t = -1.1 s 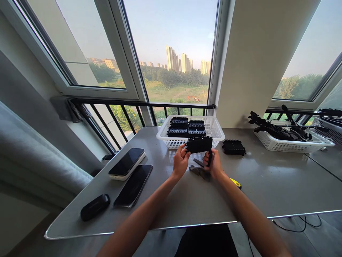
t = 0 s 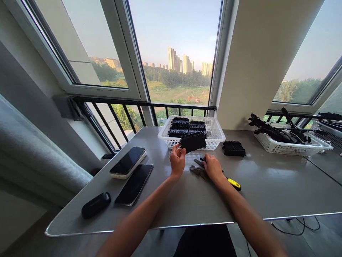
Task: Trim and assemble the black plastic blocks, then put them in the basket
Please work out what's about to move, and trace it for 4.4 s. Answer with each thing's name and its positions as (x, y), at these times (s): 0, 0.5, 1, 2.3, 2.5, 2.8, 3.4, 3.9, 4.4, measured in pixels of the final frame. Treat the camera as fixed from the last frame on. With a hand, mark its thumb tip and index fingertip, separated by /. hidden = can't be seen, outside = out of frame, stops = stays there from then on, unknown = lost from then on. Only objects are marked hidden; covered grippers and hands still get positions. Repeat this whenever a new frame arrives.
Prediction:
black plastic block: (193, 142) (194, 143) (193, 144) (205, 156) (204, 155) (200, 155) stops
file with yellow and black handle: (220, 176) (220, 176) (215, 173) (222, 149) (222, 150) (219, 149) (207, 159) stops
dark blue utility knife: (205, 160) (205, 161) (211, 164) stops
left hand: (185, 148)/(182, 145) (186, 149)/(183, 145) (186, 151)/(182, 148) (196, 167)/(196, 155) (198, 159)/(191, 149) (196, 155)/(192, 150) (195, 155)/(190, 151) stops
right hand: (203, 163)/(204, 161) (207, 165)/(207, 165) (221, 179)/(220, 175) (214, 149)/(216, 153) (215, 149)/(216, 152) (215, 149)/(216, 153) (206, 156)/(213, 161) stops

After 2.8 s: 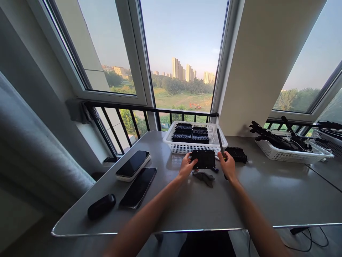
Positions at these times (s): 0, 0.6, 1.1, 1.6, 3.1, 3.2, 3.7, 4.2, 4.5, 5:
file with yellow and black handle: (223, 153) (211, 163) (210, 162) (212, 162) (219, 157) (221, 157) (218, 158) (220, 157) (215, 159) (219, 155)
right hand: (218, 153)/(219, 157) (209, 160)/(216, 166) (208, 160)/(215, 166) (210, 159)/(216, 165) (217, 155)/(223, 162) (219, 155)/(224, 162) (216, 156)/(222, 163) (218, 155)/(223, 163) (213, 157)/(219, 165) (209, 158)/(217, 156)

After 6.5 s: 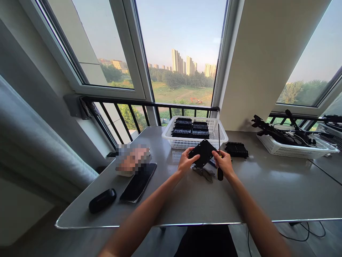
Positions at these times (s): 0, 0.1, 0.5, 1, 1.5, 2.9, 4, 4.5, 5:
black plastic block: (202, 153) (202, 156) (205, 159) (197, 157) (199, 157) (197, 156) (196, 152) stops
file with yellow and black handle: (220, 151) (219, 151) (220, 151) (216, 154) (206, 162) (205, 163) (214, 157) (217, 154) (216, 156)
left hand: (200, 156)/(196, 151) (200, 155)/(197, 153) (201, 157)/(206, 152) (197, 154)/(191, 147) (199, 156)/(195, 150) (198, 154)/(192, 148) (193, 150)/(186, 148) (194, 151)/(188, 146) (194, 151)/(185, 146)
right hand: (213, 151)/(215, 156) (212, 152)/(215, 156) (213, 151)/(215, 156) (213, 151)/(213, 159) (203, 158)/(205, 171) (202, 159)/(206, 172) (206, 157)/(209, 160) (215, 150)/(212, 158) (214, 151)/(216, 159)

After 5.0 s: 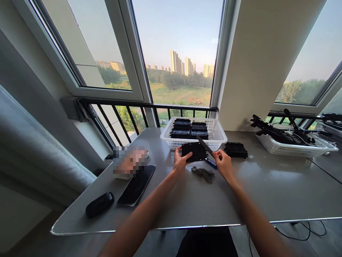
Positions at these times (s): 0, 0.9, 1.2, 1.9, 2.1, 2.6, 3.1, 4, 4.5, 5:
black plastic block: (194, 152) (196, 154) (195, 153) (195, 154) (196, 154) (196, 155) (197, 156) (203, 161) (201, 160) (197, 154)
left hand: (193, 153)/(183, 148) (195, 154)/(189, 147) (195, 154)/(189, 147) (195, 154)/(189, 146) (195, 154)/(189, 147) (196, 155)/(190, 147) (196, 156)/(191, 149) (202, 160)/(197, 154) (201, 158)/(195, 151) (190, 149)/(188, 149)
right hand: (213, 152)/(215, 160) (213, 153)/(219, 160) (212, 154)/(218, 160) (216, 151)/(221, 159) (211, 154)/(217, 161) (211, 154)/(217, 161) (209, 155)/(215, 162) (208, 155)/(216, 149) (208, 156)/(210, 156) (206, 159)/(209, 152)

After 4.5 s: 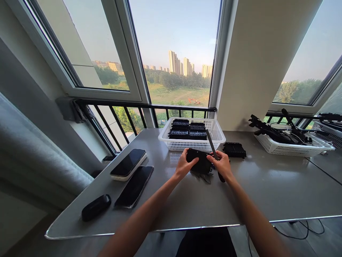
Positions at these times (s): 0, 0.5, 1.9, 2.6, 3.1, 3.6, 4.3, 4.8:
black plastic block: (199, 161) (196, 155) (197, 158) (195, 156) (195, 157) (200, 153) (196, 148) (196, 149)
file with yellow and black handle: (215, 155) (213, 157) (206, 164) (210, 159) (213, 167) (220, 161) (212, 161) (212, 164)
left hand: (200, 159)/(194, 152) (189, 150)/(187, 150) (198, 161)/(191, 148) (196, 158)/(190, 147) (196, 159)/(190, 150) (189, 151)/(193, 151) (192, 157)/(190, 144) (192, 151)/(188, 148)
right hand: (207, 157)/(209, 157) (205, 160)/(207, 152) (202, 160)/(203, 169) (208, 155)/(208, 164) (204, 159)/(201, 158) (212, 153)/(213, 154) (207, 158)/(211, 168) (205, 160)/(207, 167)

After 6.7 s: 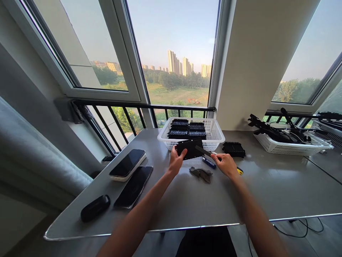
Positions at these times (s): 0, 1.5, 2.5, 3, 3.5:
black plastic block: (190, 148) (201, 150) (194, 160) (192, 158) (191, 158)
file with yellow and black handle: (217, 158) (214, 160) (210, 166) (211, 161) (212, 162)
left hand: (187, 148)/(182, 146) (206, 164)/(201, 159) (198, 161)/(185, 144) (191, 158)/(181, 151) (191, 157)/(178, 152)
right hand: (212, 155)/(214, 163) (206, 156)/(203, 155) (203, 169)/(199, 163) (206, 158)/(205, 161) (205, 160)/(208, 162)

